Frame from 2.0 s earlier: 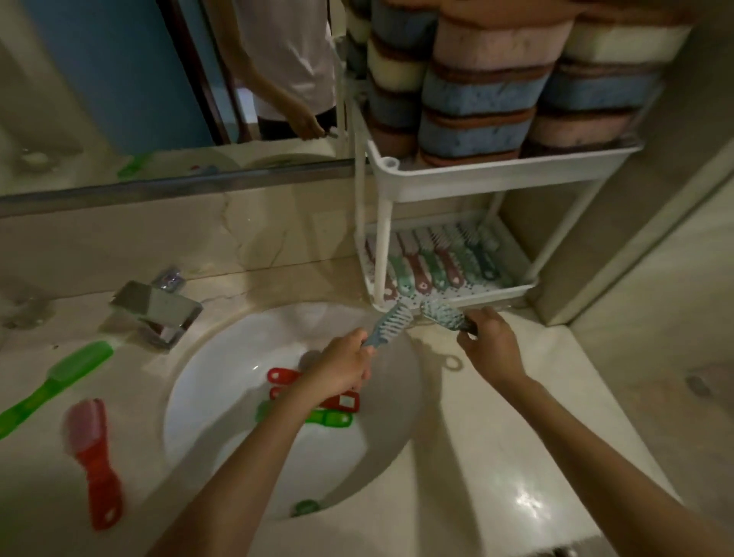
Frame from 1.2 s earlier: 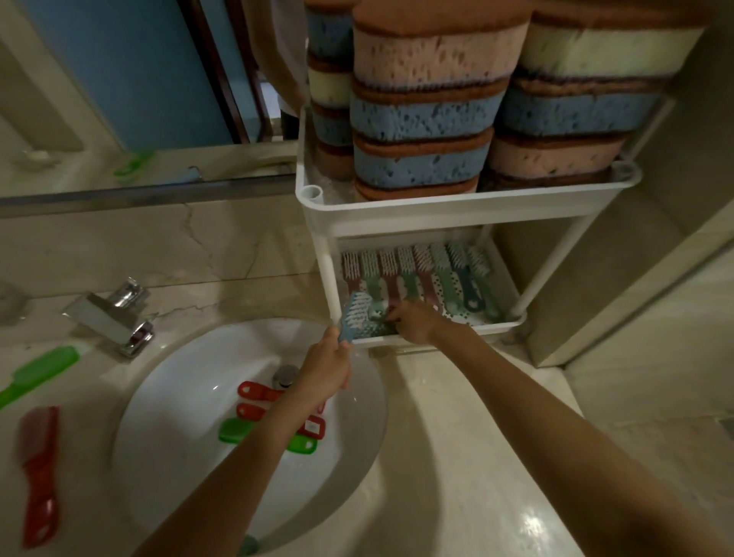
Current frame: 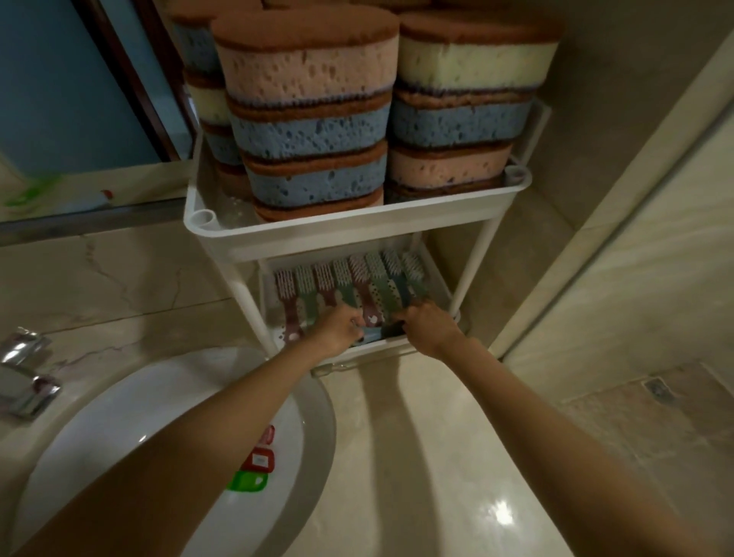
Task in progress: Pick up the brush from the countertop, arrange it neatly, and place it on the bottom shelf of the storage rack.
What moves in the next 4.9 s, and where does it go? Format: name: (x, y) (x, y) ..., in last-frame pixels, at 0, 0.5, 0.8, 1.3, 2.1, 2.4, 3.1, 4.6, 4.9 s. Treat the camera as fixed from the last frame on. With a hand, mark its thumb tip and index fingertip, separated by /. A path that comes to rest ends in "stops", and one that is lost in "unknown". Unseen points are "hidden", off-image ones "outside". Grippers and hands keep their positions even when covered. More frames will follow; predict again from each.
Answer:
green plastic brush: outside outside outside outside outside outside (4, 507) (298, 341) (300, 344)
red plastic brush: outside outside outside outside outside outside (169, 442) (337, 320) (336, 326)
left hand: (361, 332)/(363, 331) (361, 331)/(366, 335) (343, 321)/(357, 321) (178, 474)/(195, 473) outside outside (22, 517)/(18, 537) (294, 351)/(307, 351) (295, 350)/(306, 349)
right hand: (404, 318)/(392, 314) (415, 321)/(413, 324) (410, 323)/(405, 301) (239, 459)/(227, 442) outside outside (188, 466)/(161, 480) (340, 308)/(331, 309) (340, 317)/(327, 314)

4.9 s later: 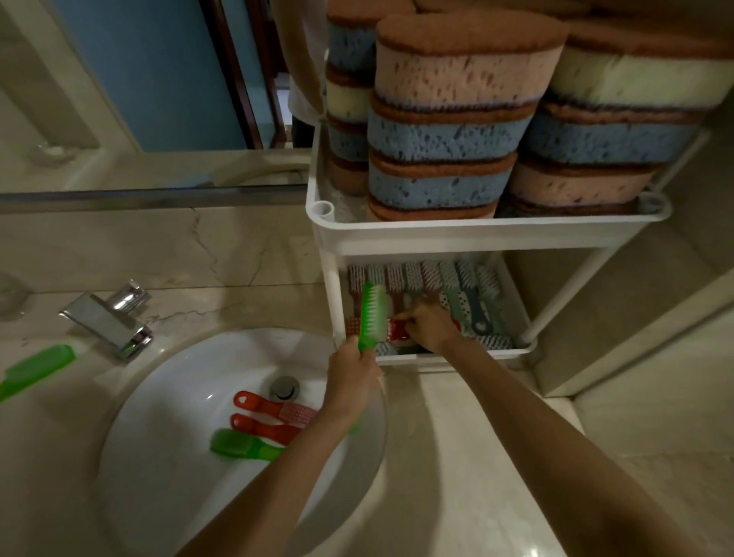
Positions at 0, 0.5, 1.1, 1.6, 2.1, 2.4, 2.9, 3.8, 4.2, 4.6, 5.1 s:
green plastic brush: (368, 341) (411, 331) (404, 294) (397, 304) (378, 309) stops
green plastic brush: (257, 449) (257, 449) (257, 449) (257, 449) (257, 449) (257, 449) (260, 455) (246, 424) (361, 412) (392, 356) (401, 330)
red plastic brush: (273, 432) (273, 432) (273, 432) (273, 432) (273, 432) (273, 432) (261, 434) (286, 413) (435, 436) (461, 329) (452, 299)
left hand: (364, 347)/(375, 348) (414, 333)/(419, 330) (380, 355)/(383, 329) (371, 346)/(379, 323) (257, 397)/(270, 383) (191, 447)/(206, 441) (235, 448)/(251, 415) (231, 448)/(235, 429) (345, 440)/(351, 426) (390, 378)/(382, 354) (398, 349)/(396, 324)
right hand: (407, 321)/(394, 316) (396, 306)/(398, 306) (380, 304)/(376, 287) (384, 306)/(368, 292) (296, 407)/(304, 410) (272, 433)/(263, 411) (286, 441)/(289, 412) (320, 421)/(334, 404) (449, 419)/(464, 410) (471, 327)/(474, 298) (450, 311)/(451, 279)

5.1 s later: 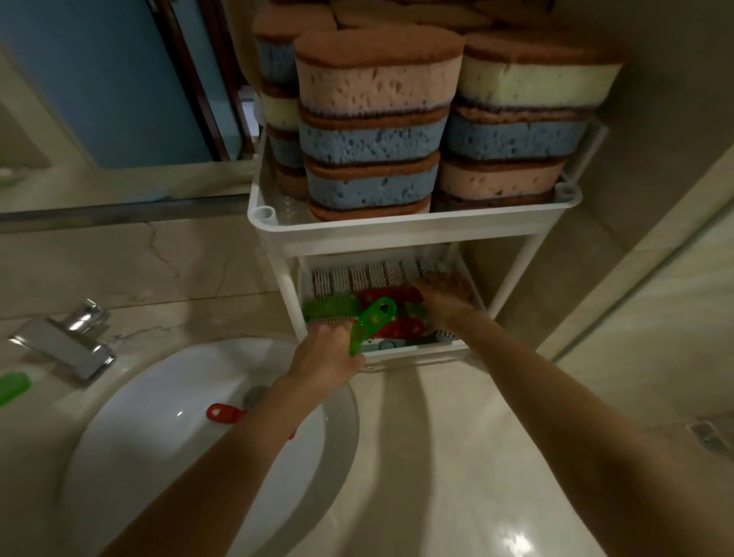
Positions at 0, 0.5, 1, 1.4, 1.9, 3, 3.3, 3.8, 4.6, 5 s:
green plastic brush: (362, 328) (366, 327) (376, 326) (372, 328) (386, 306) (404, 308) (407, 311) (408, 313) (397, 322) (398, 323)
left hand: (360, 347)/(358, 323) (366, 345)/(362, 331) (374, 345)/(370, 341) (369, 345)/(365, 341) (386, 322)/(378, 316) (371, 292)/(372, 289) (381, 303)/(374, 287) (374, 307)/(373, 295) (371, 292)/(374, 299) (371, 296)/(371, 296)
right hand: (411, 307)/(411, 277) (414, 311)/(405, 284) (413, 312)/(406, 286) (417, 304)/(403, 286) (429, 306)/(419, 280) (442, 312)/(433, 289) (440, 318)/(435, 293) (446, 308)/(437, 295) (411, 322)/(400, 303) (420, 327)/(410, 310)

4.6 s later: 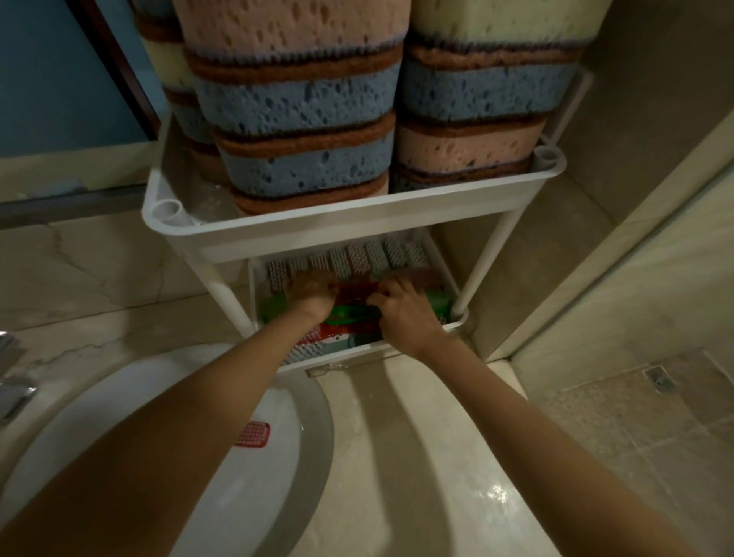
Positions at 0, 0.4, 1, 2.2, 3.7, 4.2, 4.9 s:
green plastic brush: (367, 310) (368, 310) (368, 306) (419, 291) stops
red plastic brush: (250, 434) (250, 434) (250, 434) (200, 438) outside (223, 485) (357, 310)
green plastic brush: hidden hidden hidden outside outside (127, 516) (304, 391)
left hand: (334, 282)/(339, 289) (334, 287)/(335, 286) (325, 291)/(326, 277) (106, 497)/(118, 489) outside (138, 530)/(133, 521) (312, 395)/(305, 388)
right hand: (381, 312)/(368, 291) (391, 316)/(379, 298) (390, 330)/(377, 319) (225, 450)/(236, 417) (14, 514)/(50, 471) (282, 507)/(302, 472) (355, 328)/(388, 314)

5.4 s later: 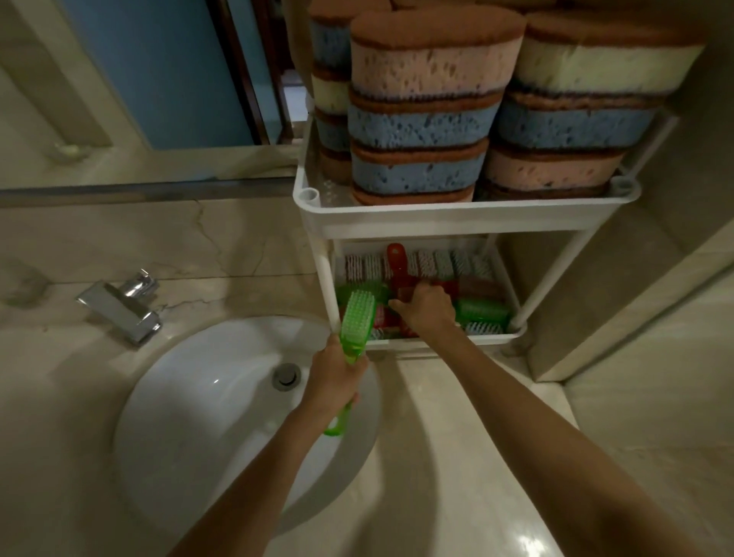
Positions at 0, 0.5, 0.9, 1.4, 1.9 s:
green plastic brush: (350, 354) (366, 346) (400, 321) (442, 275) (430, 280)
left hand: (362, 352)/(353, 351) (373, 355)/(368, 343) (414, 321)/(418, 317) (383, 277)/(400, 284) (397, 292)/(409, 298)
right hand: (392, 299)/(420, 294) (428, 288)/(430, 289) (442, 330)/(431, 293) (440, 300)/(461, 288) (422, 306)/(444, 300)

